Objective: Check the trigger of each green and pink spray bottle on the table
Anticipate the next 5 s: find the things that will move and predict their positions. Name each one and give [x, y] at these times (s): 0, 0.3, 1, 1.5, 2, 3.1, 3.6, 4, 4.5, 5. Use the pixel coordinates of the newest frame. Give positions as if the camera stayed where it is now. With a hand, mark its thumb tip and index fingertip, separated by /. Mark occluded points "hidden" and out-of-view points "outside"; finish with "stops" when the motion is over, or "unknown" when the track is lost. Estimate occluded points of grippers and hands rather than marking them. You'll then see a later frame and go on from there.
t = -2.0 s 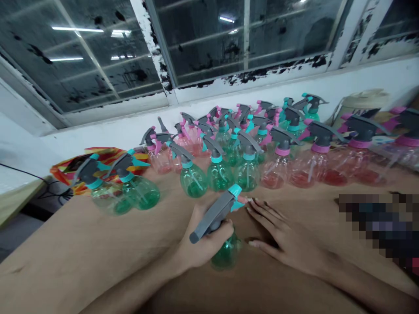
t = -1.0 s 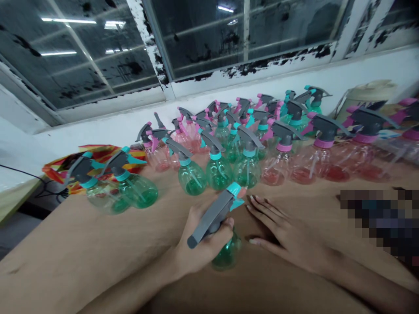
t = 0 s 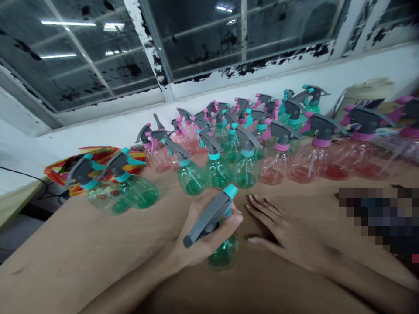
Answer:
green spray bottle with grey and teal trigger: [219, 234] [220, 230] [221, 230] [222, 230] [222, 230] [220, 230] [222, 230] [222, 231] [222, 231] [221, 244]
left hand: [237, 215]/[236, 213] [238, 216]/[239, 196] [240, 218]/[243, 200] [236, 213]/[238, 194] [229, 211]/[233, 196] [231, 215]/[241, 197] [233, 213]/[243, 192] [236, 212]/[241, 193] [240, 216]/[240, 194] [237, 226]/[225, 197]

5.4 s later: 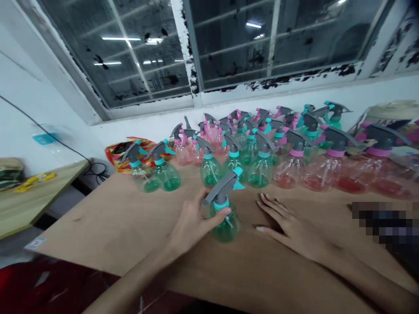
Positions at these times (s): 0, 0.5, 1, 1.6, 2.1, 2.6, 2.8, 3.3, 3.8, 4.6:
green spray bottle with grey and teal trigger: [223, 212] [174, 187] [184, 173] [185, 164] stops
green spray bottle with grey and teal trigger: [209, 164] [209, 164] [209, 164] [209, 164] [209, 164] [209, 171] [207, 173] [209, 177] [219, 202] [231, 197]
left hand: [227, 207]/[220, 197] [176, 181]/[171, 172] [185, 167]/[180, 161] [179, 174]/[170, 164] [216, 160]/[203, 151] [213, 170]/[207, 160] [211, 173]/[208, 163] [210, 178]/[211, 166] [231, 212]/[228, 170] [241, 187]/[256, 173]

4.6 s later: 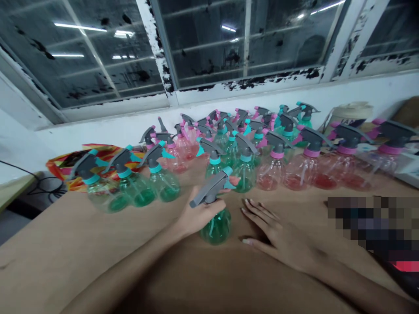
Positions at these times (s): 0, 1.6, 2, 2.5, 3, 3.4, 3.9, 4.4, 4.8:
left hand: [224, 201]/[239, 184] [221, 205]/[232, 188] [224, 206]/[235, 187] [227, 194]/[228, 193] [223, 199]/[234, 186] [225, 200]/[235, 186] [223, 201]/[229, 193] [222, 200]/[233, 193] [222, 201]/[235, 189]

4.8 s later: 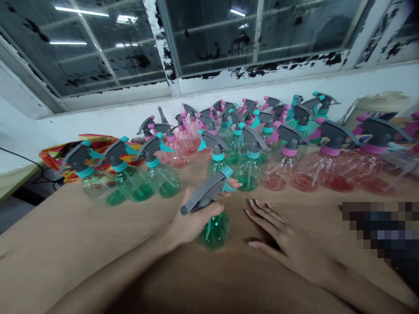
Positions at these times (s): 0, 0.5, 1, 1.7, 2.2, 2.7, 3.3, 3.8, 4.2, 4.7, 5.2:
green spray bottle with grey and teal trigger: [212, 215] [211, 214] [211, 212] [210, 212] [211, 211] [198, 205] [183, 199] [185, 177] [190, 171] [189, 166] [188, 166]
left hand: [224, 204]/[240, 192] [220, 202]/[230, 194] [219, 200]/[227, 194] [225, 197]/[228, 195] [229, 195]/[230, 178] unknown

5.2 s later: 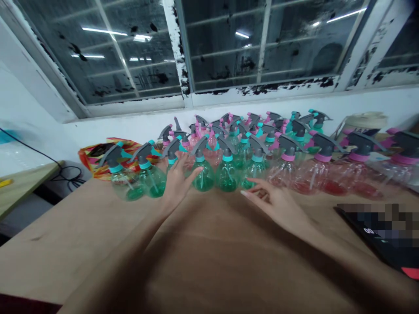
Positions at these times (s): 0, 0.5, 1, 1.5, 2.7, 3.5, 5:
green spray bottle with grey and teal trigger: [227, 167] [227, 168] [227, 182] [219, 227] [233, 204] stops
right hand: [247, 192]/[247, 181] [221, 171]/[235, 160] [219, 184]/[238, 174] [209, 259]/[233, 217] [261, 227]/[252, 206] stops

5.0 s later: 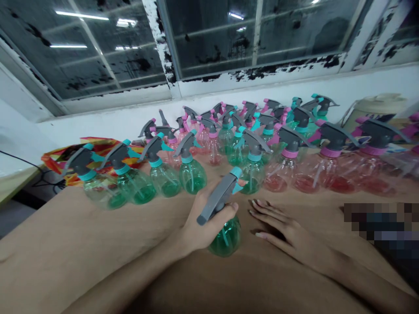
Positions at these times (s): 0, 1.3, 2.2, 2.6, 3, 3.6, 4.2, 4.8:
green spray bottle with grey and teal trigger: [222, 219] [223, 217] [215, 209] [213, 206] [212, 208] [216, 210] [215, 213] [217, 214]

